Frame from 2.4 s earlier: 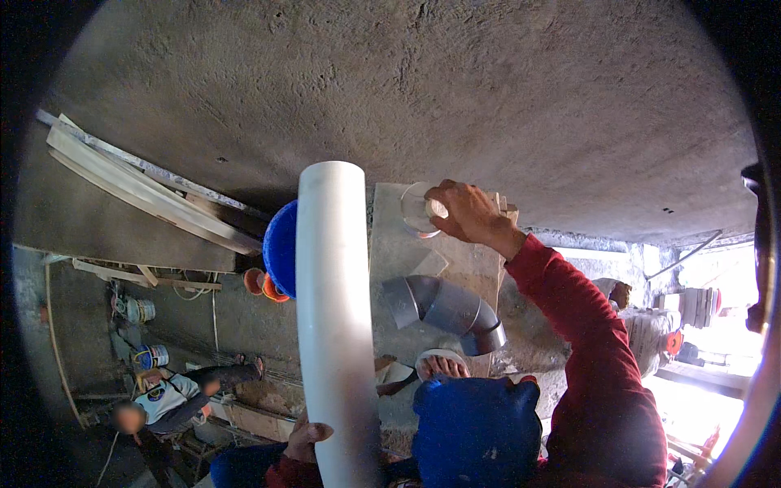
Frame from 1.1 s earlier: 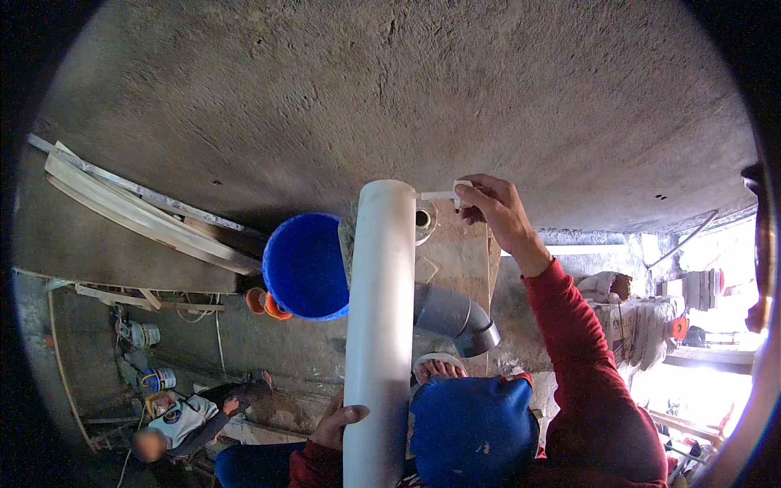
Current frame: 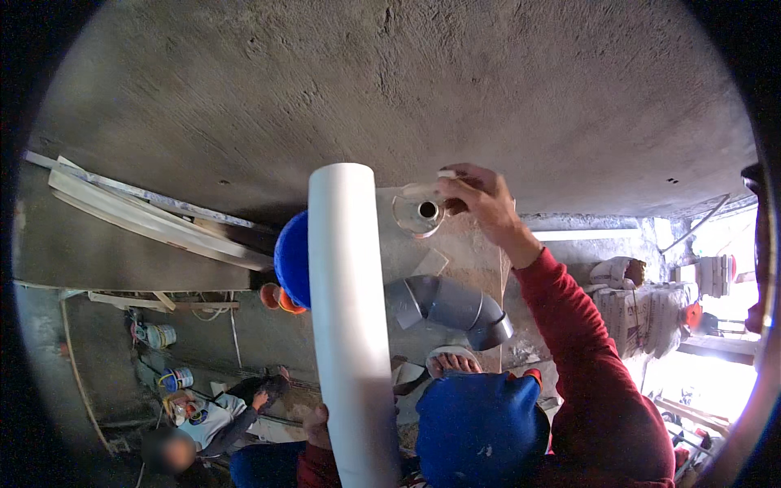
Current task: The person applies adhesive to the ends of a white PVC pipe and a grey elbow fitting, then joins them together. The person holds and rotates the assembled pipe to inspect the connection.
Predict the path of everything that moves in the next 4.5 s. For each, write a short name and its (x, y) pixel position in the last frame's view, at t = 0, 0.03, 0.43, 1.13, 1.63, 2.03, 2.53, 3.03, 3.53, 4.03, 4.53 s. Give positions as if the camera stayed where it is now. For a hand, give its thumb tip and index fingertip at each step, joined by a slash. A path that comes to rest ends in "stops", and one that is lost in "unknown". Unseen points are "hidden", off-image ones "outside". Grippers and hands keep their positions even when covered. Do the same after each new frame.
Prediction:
white PVC pipe: (349, 323) (348, 323) (339, 320) (341, 321) (345, 324) (355, 325) (373, 322) (359, 318) (365, 320) (351, 317) (346, 310)
orange-labelled adhesive can: (419, 211) (419, 211) (419, 211) (438, 217) (417, 212) stops
white cap with applicator brush: (444, 182) (453, 180) (438, 196) (471, 231) (435, 205) (459, 190) (423, 159) (417, 154) (385, 128) (413, 154) (405, 144)
left hand: (328, 410)/(357, 384) (328, 410)/(357, 383) (333, 412)/(362, 385) (325, 418)/(357, 390) (325, 416)/(356, 389) (332, 403)/(362, 384) (349, 397)/(367, 375) (337, 404)/(361, 376) (349, 407)/(364, 378) (335, 408)/(355, 379) (316, 408)/(345, 380)
right hand: (442, 182)/(438, 178) (447, 181)/(446, 174) (437, 208)/(433, 179) (465, 242)/(465, 216) (435, 216)/(430, 189) (460, 199)/(464, 181) (436, 154)/(427, 160) (433, 149)/(427, 161) (390, 129)/(405, 141) (420, 146)/(419, 160) (420, 141)/(407, 149)

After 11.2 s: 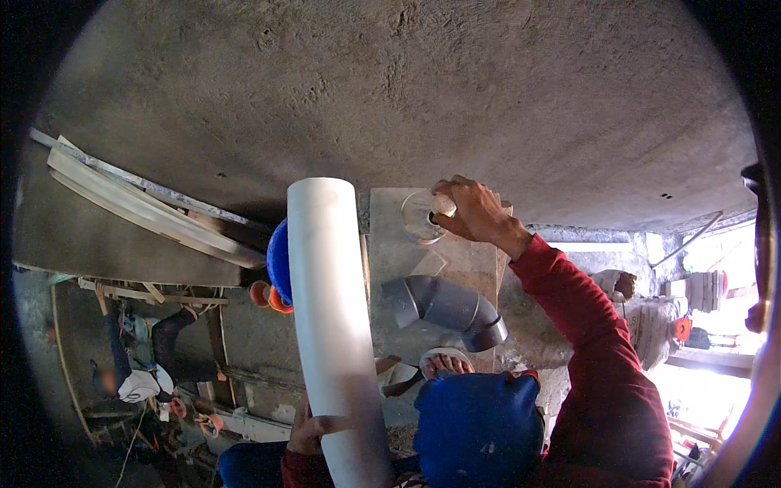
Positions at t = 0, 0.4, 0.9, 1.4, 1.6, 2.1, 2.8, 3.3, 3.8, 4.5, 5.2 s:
white PVC pipe: hidden (346, 328) (362, 323) (340, 321) (340, 322) (336, 325) (318, 325) (315, 322) (310, 329) (248, 310) (307, 377)
white cap with applicator brush: (442, 205) (471, 198) (439, 169) (401, 159) (390, 153) (391, 161) (374, 172) (371, 174) (370, 176) (498, 201) (461, 238)
right hand: (440, 216)/(440, 191) (471, 200)/(474, 192) (461, 164)/(446, 166) (414, 156)/(406, 154) (393, 153)/(396, 146) (393, 161)/(396, 157) (382, 169)/(375, 168) (384, 169)/(372, 167) (377, 171)/(368, 166) (501, 202)/(490, 188) (465, 253)/(473, 231)

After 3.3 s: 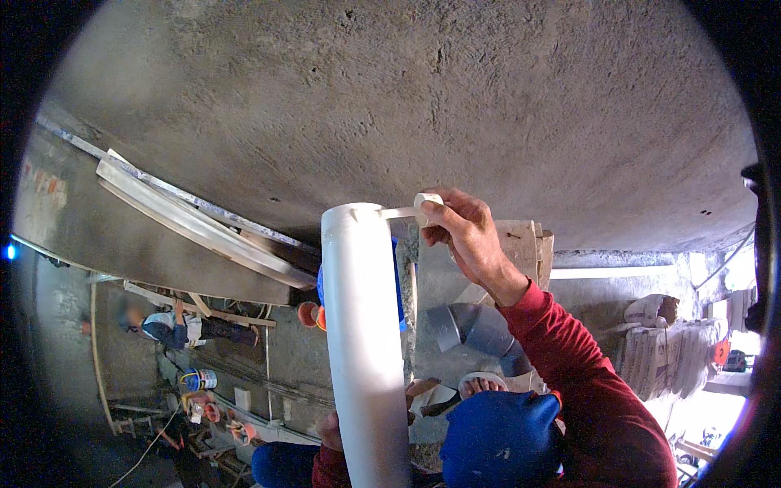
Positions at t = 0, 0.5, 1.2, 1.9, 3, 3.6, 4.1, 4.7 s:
white PVC pipe: (364, 342) (358, 347) (306, 326) (352, 389) (348, 423) stops
grey PVC elbow fitting: (486, 331) (486, 331) (486, 331) (486, 331) (478, 336) (441, 337) (293, 313) (241, 323)
white cap with applicator brush: (419, 211) (418, 212) (536, 233) (501, 268) (512, 262) (490, 248) (418, 222) (271, 221)
left hand: (360, 413)/(374, 386) (361, 420)/(372, 391) (296, 427)/(313, 374) (380, 483)/(332, 439) (472, 342)/(429, 302) (422, 321)/(398, 296) (282, 300)/(251, 293) (301, 280)/(226, 274)
right hand: (430, 207)/(420, 204) (424, 208)/(416, 203) (538, 234)/(529, 221) (505, 283)/(513, 262) (512, 283)/(508, 273) (492, 277)/(485, 270) (427, 243)/(417, 237) (280, 255)/(281, 227)

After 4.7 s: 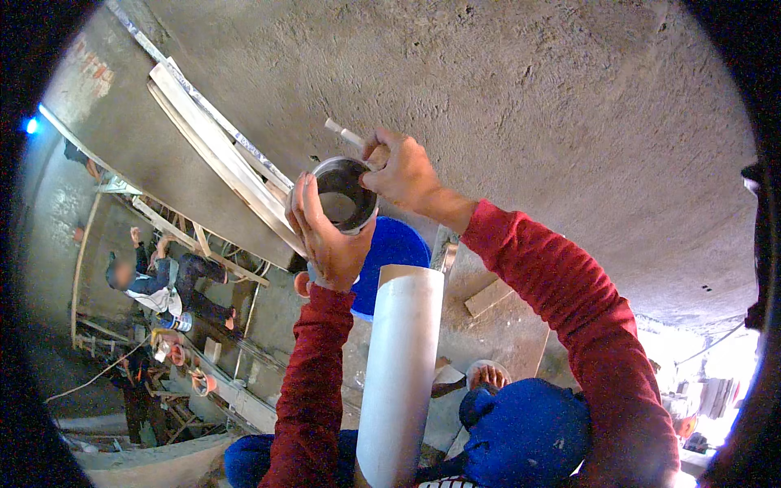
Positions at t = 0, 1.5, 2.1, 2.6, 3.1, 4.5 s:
grey PVC elbow fitting: (332, 207) (372, 206) (381, 212) (433, 220) (449, 212) (416, 156)
white cap with applicator brush: (362, 144) (536, 253) (526, 246) (552, 241) (532, 228) (498, 184)
left hand: (373, 207)/(305, 173) (346, 242)/(341, 175) (364, 245)/(358, 184) (422, 246)/(424, 191) (432, 238)/(450, 182) (385, 184)/(418, 127)
right hand: (360, 178)/(369, 154) (532, 260)/(535, 242) (529, 257)/(531, 240) (552, 246)/(557, 232) (529, 234)/(530, 224) (493, 197)/(504, 171)

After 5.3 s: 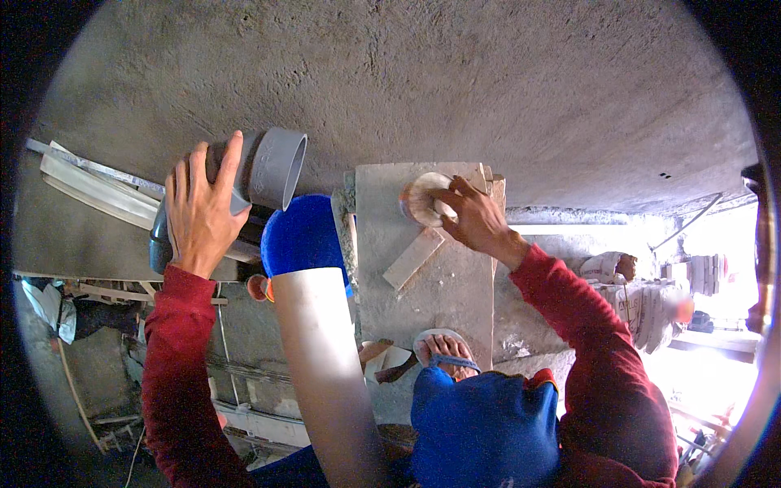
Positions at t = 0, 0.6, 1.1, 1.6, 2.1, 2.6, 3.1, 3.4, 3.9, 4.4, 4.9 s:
grey PVC elbow fitting: (222, 178) (236, 167) (302, 165) (324, 162) (320, 170) (302, 160) (292, 170) (278, 170) (277, 178) (282, 181) (327, 165)
orange-labelled adhesive can: (426, 199) (430, 199) (429, 192) (429, 192) (429, 192) (429, 192) (427, 195) (458, 209) (439, 189) (426, 177) (426, 177)
white cap with applicator brush: (444, 209) (450, 210) (467, 179) (481, 168) (420, 147) (473, 172) (445, 204) (481, 241) (458, 214) (443, 158) (480, 163)
left hand: (234, 203)/(238, 131) (249, 194)/(259, 118) (297, 195)/(321, 118) (320, 193)/(344, 119) (319, 207)/(329, 126) (298, 189)/(319, 111) (286, 201)/(306, 122) (278, 201)/(295, 121) (276, 212)/(288, 131) (282, 214)/(292, 132) (327, 200)/(339, 124)
right hand: (443, 219)/(435, 198) (450, 219)/(443, 194) (464, 188)/(468, 161) (479, 172)/(477, 157) (425, 170)/(425, 141) (468, 185)/(462, 154) (447, 211)/(439, 191) (475, 249)/(479, 228) (457, 223)/(451, 198) (441, 170)/(437, 151) (482, 159)/(478, 151)

